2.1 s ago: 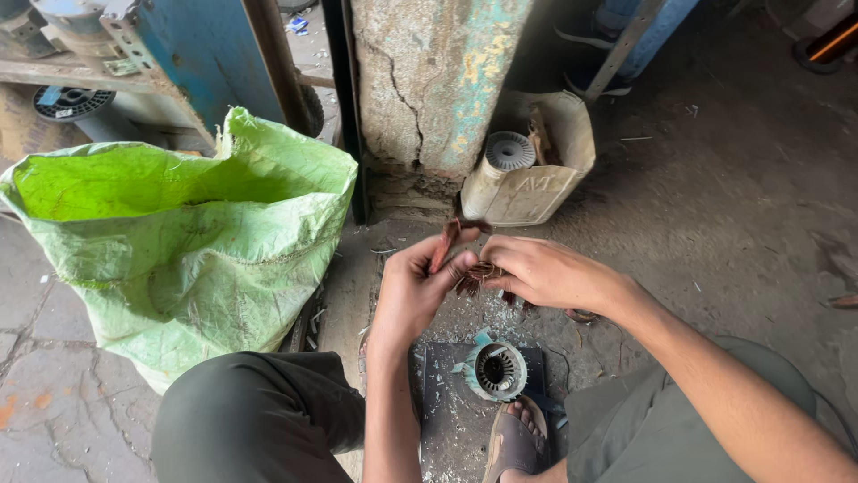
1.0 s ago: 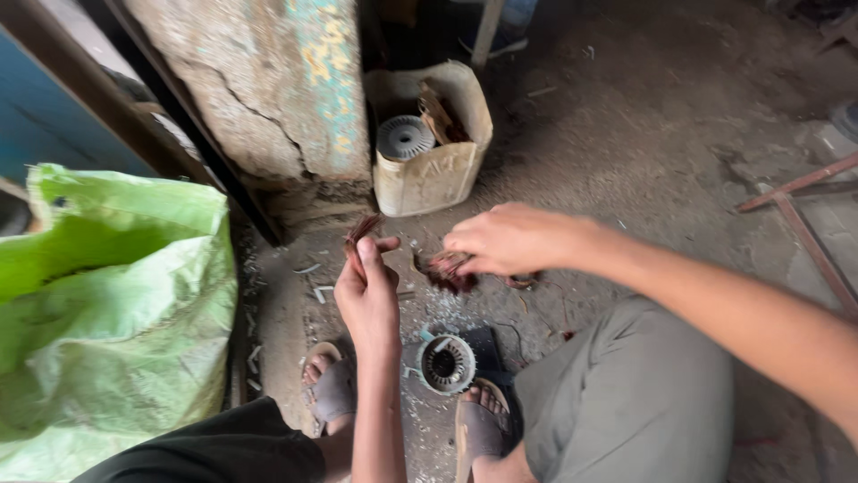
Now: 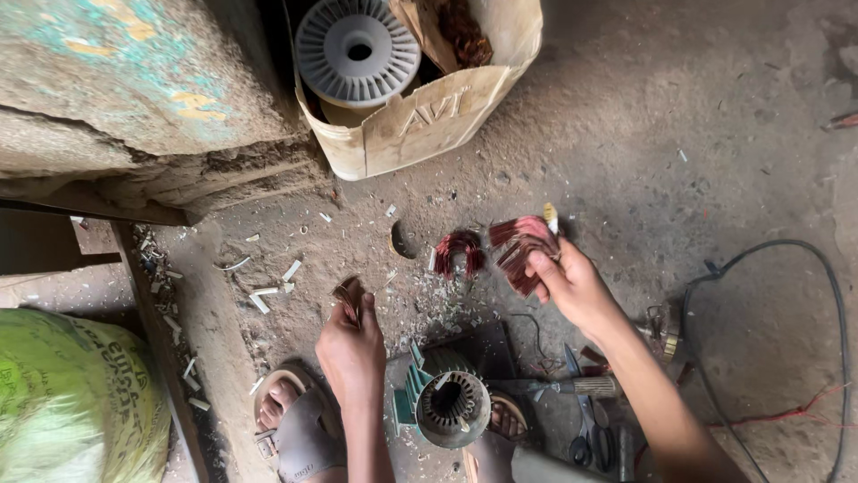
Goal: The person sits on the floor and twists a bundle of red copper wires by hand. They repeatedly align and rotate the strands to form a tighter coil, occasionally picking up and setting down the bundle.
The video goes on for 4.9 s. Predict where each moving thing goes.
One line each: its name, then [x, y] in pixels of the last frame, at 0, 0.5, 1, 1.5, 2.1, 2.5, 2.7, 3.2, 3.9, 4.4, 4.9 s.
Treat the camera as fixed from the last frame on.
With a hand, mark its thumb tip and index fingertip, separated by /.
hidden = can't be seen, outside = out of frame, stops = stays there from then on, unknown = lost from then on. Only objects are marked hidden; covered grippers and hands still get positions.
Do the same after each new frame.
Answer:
thin bundle of red copper wires: [351, 298] [463, 274] [451, 269] [467, 258] [425, 266] [500, 265] [494, 262] [475, 271] [424, 243] [450, 242] [380, 245]
thick bunch of curved copper coils: [524, 250] [478, 251] [480, 258] [497, 246] [532, 223] [527, 220] [524, 214] [522, 224] [509, 299] [505, 190] [547, 218]
yellowish insulation paper scrap: [551, 217] hidden hidden hidden hidden [545, 223] [542, 223] [518, 250] [482, 292] [534, 243] [571, 208]
left hand: [366, 291]/[355, 286] [480, 282]/[466, 269] [464, 296]/[459, 273] [483, 287]/[473, 265] [442, 261]/[450, 252] [541, 273]/[512, 286] [524, 265]/[510, 269] [512, 268]/[506, 262] [451, 248]/[451, 251] [486, 245]/[478, 243] [411, 256]/[409, 264]
right hand: [534, 253]/[525, 246] [488, 284]/[490, 248] [481, 280]/[475, 263] [502, 263]/[493, 264] [538, 250]/[530, 255] [533, 281]/[548, 245] [531, 271]/[548, 239] [542, 244]/[533, 256] [525, 334]/[504, 286] [506, 239]/[518, 161] [548, 230]/[538, 230]

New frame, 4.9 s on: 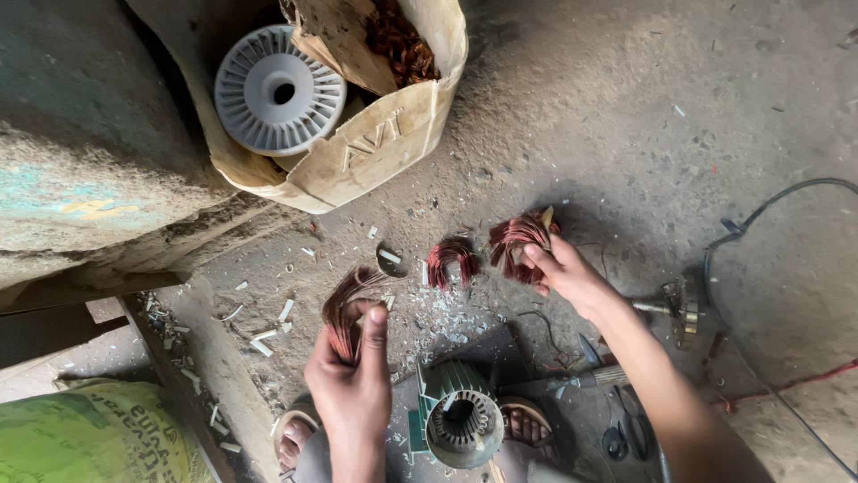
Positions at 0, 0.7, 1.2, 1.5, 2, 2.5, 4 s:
thin bundle of red copper wires: [342, 311] [290, 324] [300, 329] [272, 346] [262, 345] [295, 333] outside
thick bunch of curved copper coils: [520, 246] [449, 241] [442, 243] stops
yellowish insulation paper scrap: [547, 217] [464, 212] [480, 184] [457, 220] hidden hidden hidden
left hand: [377, 319]/[378, 323] [311, 319]/[306, 333] [321, 325]/[315, 334] [287, 336]/[282, 352] [279, 339]/[275, 348] [300, 344]/[322, 359] outside
right hand: [526, 244]/[516, 243] [455, 244]/[462, 237] [490, 202]/[484, 196] [463, 228]/[452, 229] [417, 286]/[421, 256] [386, 314]/[383, 279] outside

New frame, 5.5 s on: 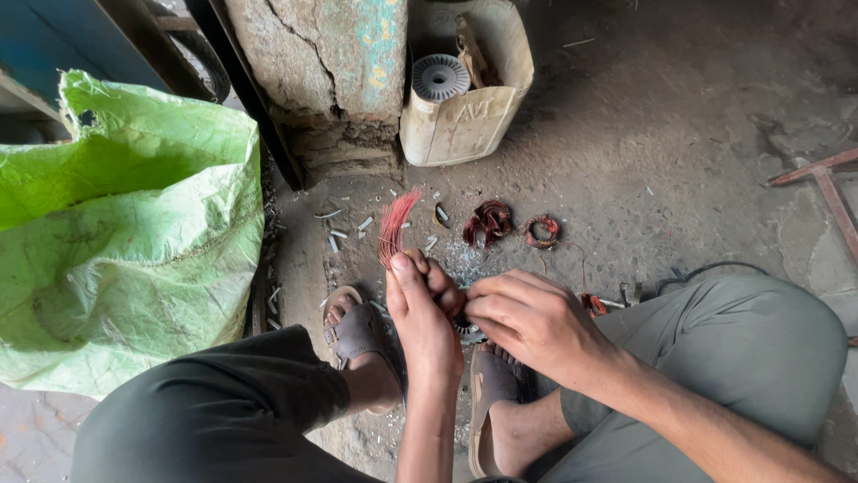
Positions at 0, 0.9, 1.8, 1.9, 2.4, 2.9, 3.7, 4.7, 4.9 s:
thin bundle of red copper wires: [394, 235] [513, 267] [522, 289] [508, 298] [524, 281] [512, 296] [529, 282] [551, 288] [551, 282]
left hand: [395, 258]/[424, 272] [530, 288]/[502, 297] [526, 295]/[516, 319] [491, 283]/[504, 333] [522, 293]/[512, 326] [515, 309]/[497, 308] [517, 307]/[488, 306] [524, 294]/[507, 279] [506, 286]/[505, 272]
right hand: [477, 322]/[475, 307] [545, 257]/[545, 257] [536, 300]/[526, 291] [531, 300]/[541, 286] [549, 299]/[528, 250] [525, 312]/[508, 289] [628, 211]/[627, 149] [573, 301]/[582, 260] [554, 264]/[554, 270]

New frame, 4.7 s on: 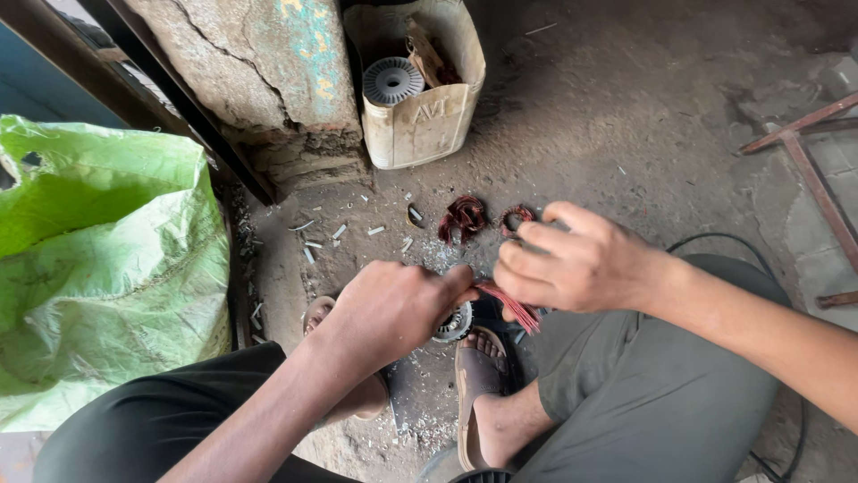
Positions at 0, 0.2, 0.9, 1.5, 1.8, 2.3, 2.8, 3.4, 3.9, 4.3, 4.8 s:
thin bundle of red copper wires: [493, 290] [496, 283] [508, 305] [511, 315] [535, 299] [474, 315] [495, 255] [517, 259] [522, 243] [482, 227] [475, 248]
left hand: [470, 297]/[456, 283] [453, 291]/[451, 277] [496, 322]/[486, 321] [489, 316]/[471, 314] [517, 318]/[485, 303] [501, 276]/[489, 309] [493, 269]/[482, 305] [474, 293]/[453, 289] [461, 251]/[477, 228] [432, 259]/[443, 237] [407, 220]/[433, 163]
right hand: [511, 302]/[516, 259] [493, 265]/[501, 270] [519, 326]/[536, 285] [526, 323]/[544, 285] [543, 282]/[545, 286] [522, 300]/[518, 263] [554, 252]/[569, 240] [572, 258]/[578, 241] [565, 263]/[588, 252] [524, 230]/[543, 219] [507, 278]/[507, 283]

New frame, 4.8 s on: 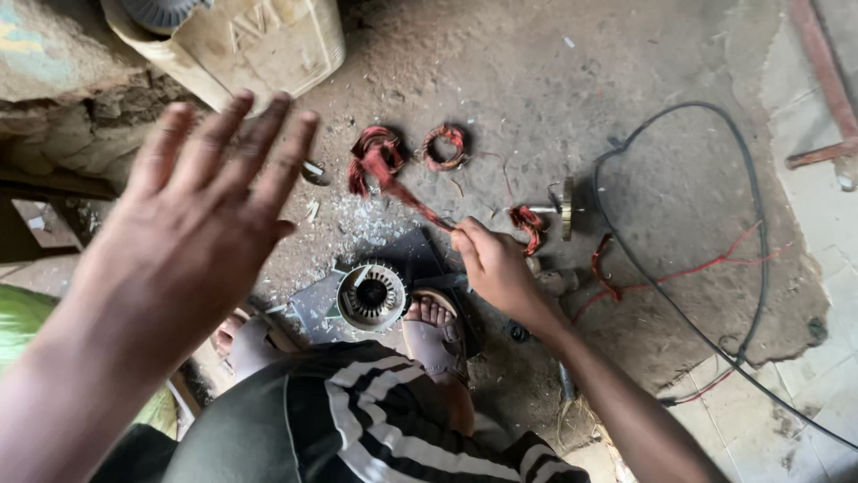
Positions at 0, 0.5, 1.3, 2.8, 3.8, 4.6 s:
thin bundle of red copper wires: [418, 207] [447, 241] [468, 168] [421, 471] outside outside
left hand: [281, 221]/[304, 121] [229, 328]/[214, 263] [153, 375]/[136, 313] outside/[430, 460] outside/[399, 434] outside/[390, 438]
right hand: [462, 244]/[463, 250] [473, 268]/[480, 273] [499, 232]/[497, 236] [452, 448]/[437, 405] [455, 460]/[430, 371] [463, 436]/[453, 407]

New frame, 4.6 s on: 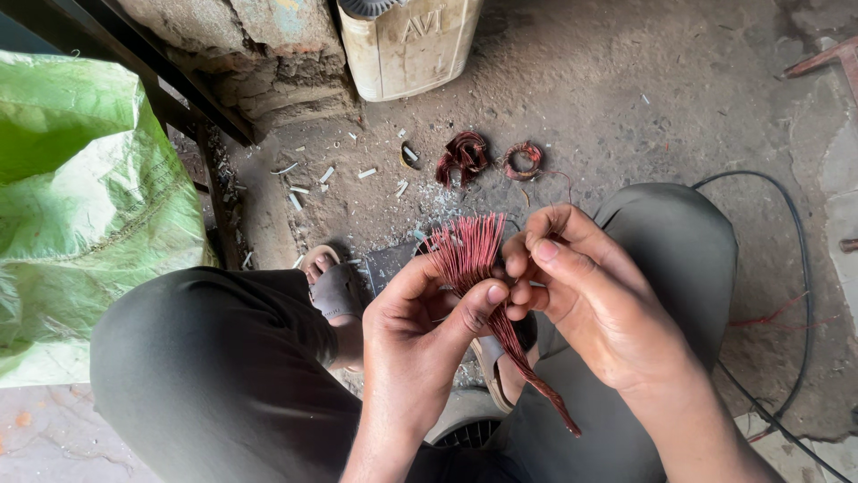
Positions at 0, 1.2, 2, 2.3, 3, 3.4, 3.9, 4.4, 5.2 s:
left hand: [492, 294]/[486, 261] [502, 297]/[499, 271] [497, 294]/[493, 267] [505, 295]/[502, 272] [501, 296]/[498, 270] [493, 292]/[490, 262] [500, 296]/[498, 273] stops
right hand: [547, 247]/[535, 242] [530, 268]/[512, 242] [531, 256]/[515, 247] [536, 257]/[516, 240] [539, 253]/[515, 229] [557, 239]/[542, 232] [535, 259]/[521, 246] [533, 270]/[505, 229] [537, 258]/[511, 233]

